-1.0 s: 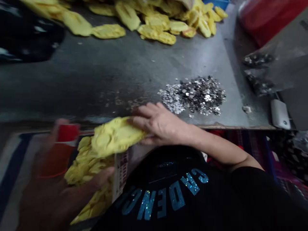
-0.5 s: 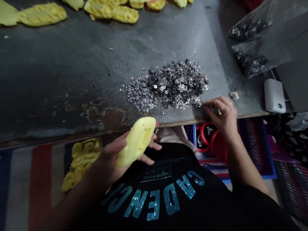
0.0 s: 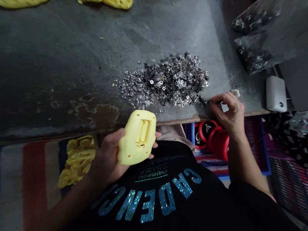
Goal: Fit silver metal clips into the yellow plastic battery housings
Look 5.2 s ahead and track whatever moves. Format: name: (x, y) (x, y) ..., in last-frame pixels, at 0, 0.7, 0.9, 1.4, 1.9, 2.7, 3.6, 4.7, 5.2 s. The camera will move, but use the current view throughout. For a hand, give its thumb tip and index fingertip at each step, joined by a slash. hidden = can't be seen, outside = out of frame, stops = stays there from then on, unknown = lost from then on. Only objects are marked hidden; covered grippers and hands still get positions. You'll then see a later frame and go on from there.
yellow plastic battery housing: (138, 137) (141, 137) (141, 137) (141, 137) (142, 141) (142, 155) (145, 155) (146, 153) (150, 159)
small silver metal clip: hidden hidden hidden (204, 104) (195, 110) (150, 132) (151, 132) hidden hidden
left hand: (129, 127)/(152, 126) (130, 128)/(152, 125) (131, 128)/(152, 125) (130, 126)/(154, 126) (135, 127)/(159, 126) (127, 136)/(168, 133) (125, 137)/(162, 124) (147, 163)/(147, 131) (144, 168)/(152, 148)
right hand: (210, 103)/(208, 103) (218, 100)/(214, 98) (220, 100)/(216, 97) (207, 105)/(208, 106) (197, 113)/(197, 113) (158, 135)/(146, 139) (167, 131)/(144, 135) (151, 142)/(144, 135) (160, 143)/(156, 135)

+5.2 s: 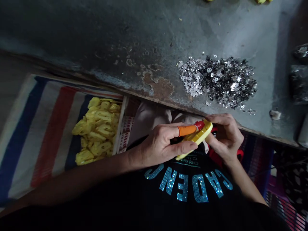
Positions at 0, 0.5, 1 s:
yellow plastic battery housing: (196, 139) (173, 119) (176, 112)
left hand: (196, 144)/(201, 130) (173, 150)/(179, 103) (166, 96)/(187, 102)
right hand: (204, 130)/(208, 121) (194, 122)/(194, 119) (212, 102)/(210, 106)

